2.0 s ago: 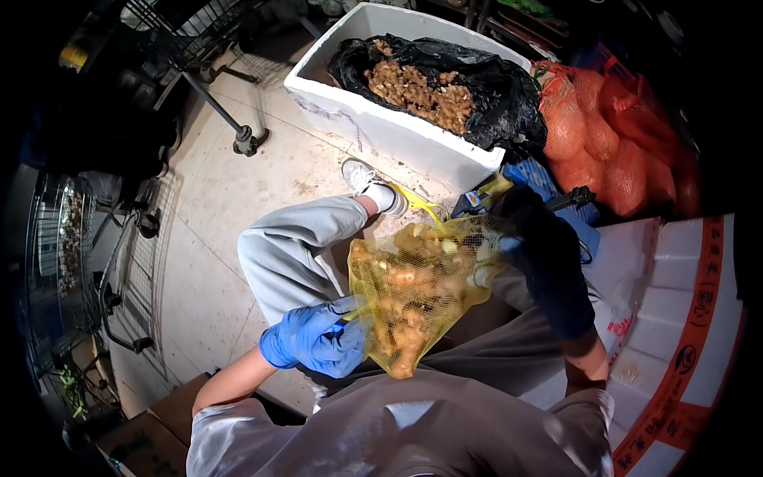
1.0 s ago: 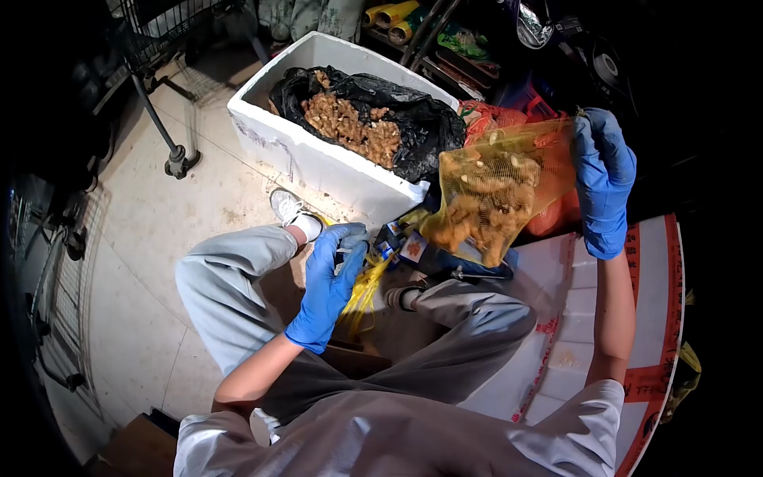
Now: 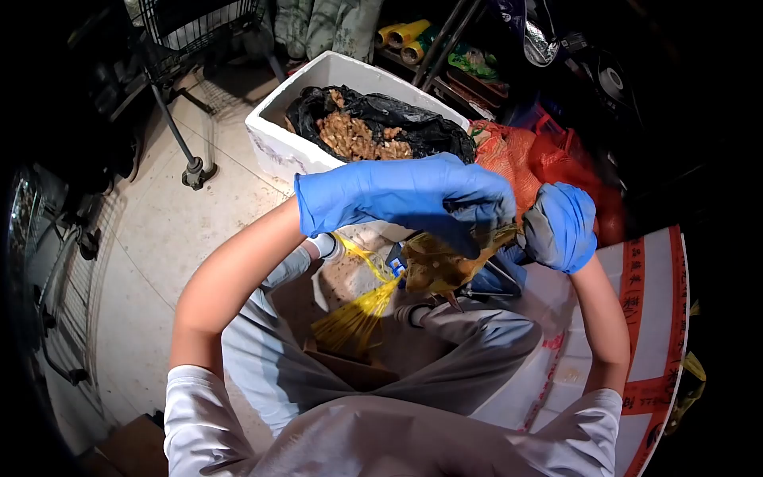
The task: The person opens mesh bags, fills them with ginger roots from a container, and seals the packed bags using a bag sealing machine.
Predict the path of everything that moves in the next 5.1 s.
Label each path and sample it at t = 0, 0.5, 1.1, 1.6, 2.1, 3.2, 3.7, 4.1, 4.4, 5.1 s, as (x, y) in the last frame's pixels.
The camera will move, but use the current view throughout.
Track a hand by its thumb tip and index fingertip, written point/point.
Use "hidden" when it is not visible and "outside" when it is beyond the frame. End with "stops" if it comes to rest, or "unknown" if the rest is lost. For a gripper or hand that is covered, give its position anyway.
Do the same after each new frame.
yellow mesh bag filled with ginger: (441, 262) (444, 255) (419, 260) (427, 266) (437, 290) (416, 286) (444, 276) (448, 263) (437, 265) (445, 268)
left hand: (470, 257)/(507, 218) (473, 231)/(489, 202) (448, 219)/(451, 207) (393, 190)/(388, 151) (444, 280)/(446, 267) (418, 279)/(417, 275) (424, 264)/(429, 255) (460, 247)/(442, 217) (443, 214)/(441, 201) (433, 240)/(433, 233)
right hand: (520, 219)/(529, 214) (520, 239)/(539, 224) (459, 257)/(458, 201) (437, 249)/(434, 232) (467, 268)/(475, 257) (443, 273)/(445, 255) (470, 255)/(478, 242) (480, 245)/(482, 236) (465, 249)/(469, 239) (467, 248)/(474, 242)

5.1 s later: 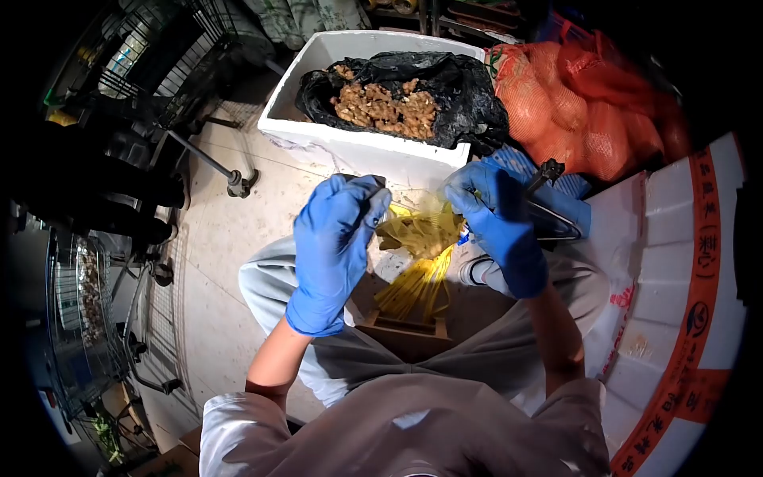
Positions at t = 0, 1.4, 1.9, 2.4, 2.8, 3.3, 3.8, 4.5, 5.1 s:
yellow mesh bag filled with ginger: (423, 228) (418, 229) (431, 237) (420, 230) (420, 232) (426, 270) (430, 270) (414, 251) (421, 262)
left hand: (381, 201)/(374, 194) (414, 249)/(400, 200) (422, 252)/(419, 217) (367, 228)/(359, 208) (441, 250)/(420, 204) (435, 262)/(441, 238) (408, 217)/(415, 198) (288, 148)/(313, 126) (387, 210)/(390, 196)
right hand: (448, 197)/(457, 187) (435, 211)/(438, 204) (434, 213)/(435, 206) (440, 216)/(443, 211) (441, 227)/(445, 215) (479, 253)/(410, 191) (424, 233)/(406, 205) (432, 237)/(410, 231) (440, 242)/(414, 236)

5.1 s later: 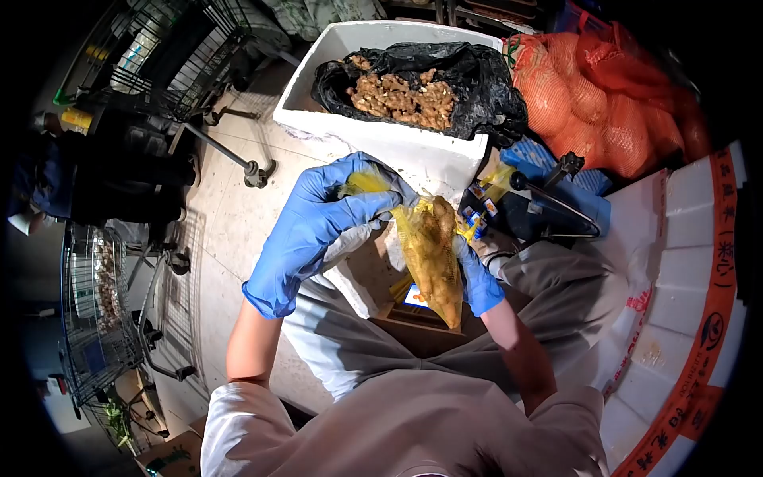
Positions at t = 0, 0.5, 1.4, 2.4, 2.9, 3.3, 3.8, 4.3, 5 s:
yellow mesh bag filled with ginger: (432, 256) (433, 261) (457, 230) (499, 201) (513, 191) (518, 190) (515, 215) (531, 268) hidden
bag sealer's metal lever with black knob: (560, 203) (560, 203) (560, 203) (556, 213) (475, 242) (499, 219) (558, 205) stops
left hand: (392, 201)/(397, 187) (362, 206)/(382, 186) (455, 207)/(437, 211) (529, 176)/(528, 172) (523, 176)/(528, 175) (530, 174)/(533, 171) (515, 204)/(517, 202) (563, 210)/(563, 213) unknown
right hand: (453, 236)/(428, 229) (462, 252)/(454, 219) (494, 292)/(496, 282) (508, 186)/(508, 182) (420, 187)/(427, 183) (438, 173)/(440, 166) (566, 212)/(581, 202) (489, 288)/(546, 225) unknown

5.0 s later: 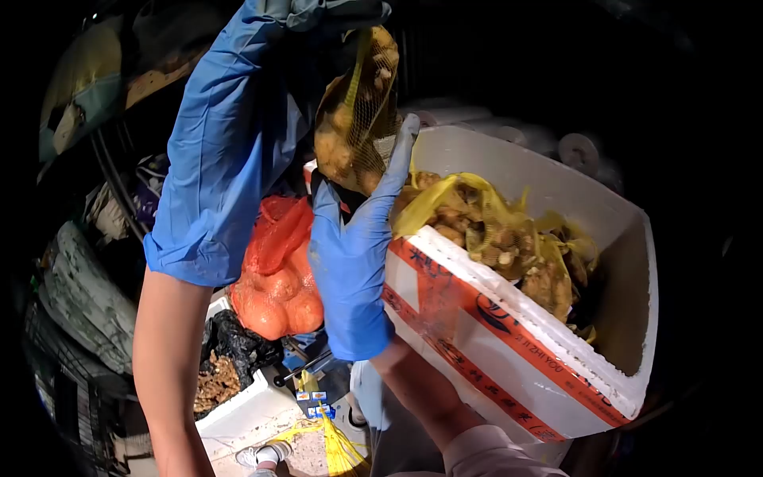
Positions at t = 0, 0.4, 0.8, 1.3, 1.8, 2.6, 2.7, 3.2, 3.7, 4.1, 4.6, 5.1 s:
yellow mesh bag filled with ginger: (358, 113) (548, 141) hidden hidden hidden hidden hidden hidden hidden hidden hidden hidden
empty yellow mesh bag with label: hidden hidden hidden hidden hidden (294, 419) (284, 435) (248, 453) (255, 459) (249, 458) (241, 459) (246, 439)
left hand: (258, 32)/outside (445, 5)/outside (601, 229)/(595, 204) (203, 345)/(218, 328) (277, 452)/(284, 450) (294, 433)/(306, 428) (267, 434)/(273, 427) (217, 461)/(222, 454) (257, 465)/(263, 464) (246, 468)/(250, 461) (238, 460)/(238, 462) (245, 452)/(241, 451)
right hand: (328, 184)/(413, 124) (473, 193)/(587, 185) (534, 200)/(599, 199) (321, 345)/(322, 337) (323, 411)/(328, 410) (295, 402)/(293, 403) (287, 426)/(285, 423) (292, 433)/(290, 421) (254, 460)/(252, 459) (255, 452)/(247, 451) (238, 452)/(235, 450) (243, 427)/(242, 425)

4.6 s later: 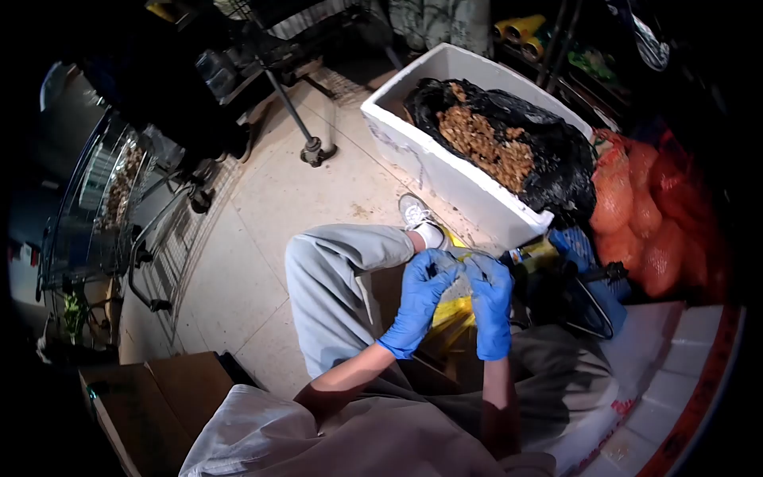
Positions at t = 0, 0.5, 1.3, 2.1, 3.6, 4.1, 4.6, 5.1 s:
empty yellow mesh bag with label: (460, 272) (497, 272) (519, 303) (503, 285) (474, 288) (487, 302) (482, 297) (520, 252)
left hand: (455, 268)/(450, 267) (477, 278)/(474, 269) (510, 299)/(513, 287) (498, 289)/(500, 272) (465, 274)/(467, 264) (480, 299)/(482, 289) (476, 290)/(481, 278) (520, 234)/(531, 228)
right hand: (470, 266)/(469, 257) (515, 262)/(513, 256) (534, 272)/(535, 258) (522, 273)/(538, 263) (491, 279)/(489, 270) (504, 279)/(494, 273) (499, 284)/(497, 271) (529, 255)/(531, 245)

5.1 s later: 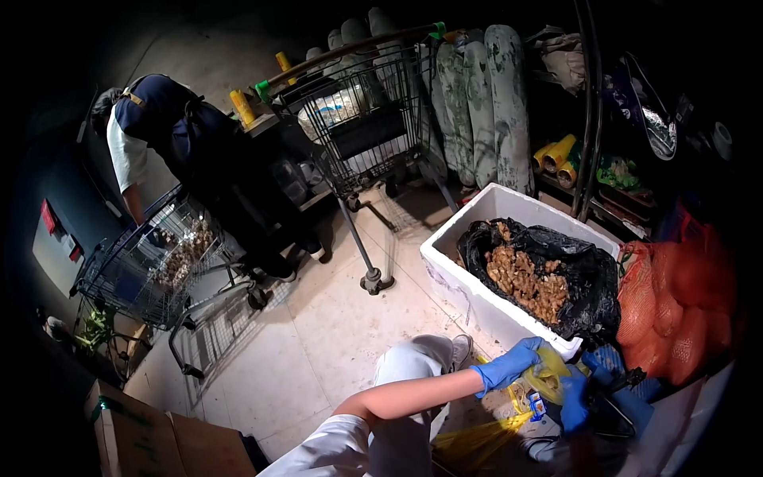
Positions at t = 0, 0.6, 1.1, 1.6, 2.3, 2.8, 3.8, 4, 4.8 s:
empty yellow mesh bag with label: (546, 376) (552, 343) (549, 340) (550, 354) (541, 367) (505, 332) (447, 274) (452, 274) (455, 276)
left hand: (545, 361)/(554, 355) (539, 331)/(549, 323) (550, 336)/(554, 329) (542, 331)/(552, 333) (550, 375)/(565, 357) (547, 296)/(551, 295) (424, 251)/(449, 243) (428, 257)/(454, 249) (425, 261)/(457, 253)
right hand: (556, 377)/(558, 368) (568, 359)/(578, 342) (539, 355)/(542, 340) (563, 344)/(561, 330) (561, 357)/(555, 350) (486, 385)/(481, 378) (518, 265)/(522, 263) (500, 264)/(501, 259) (529, 251)/(531, 247)

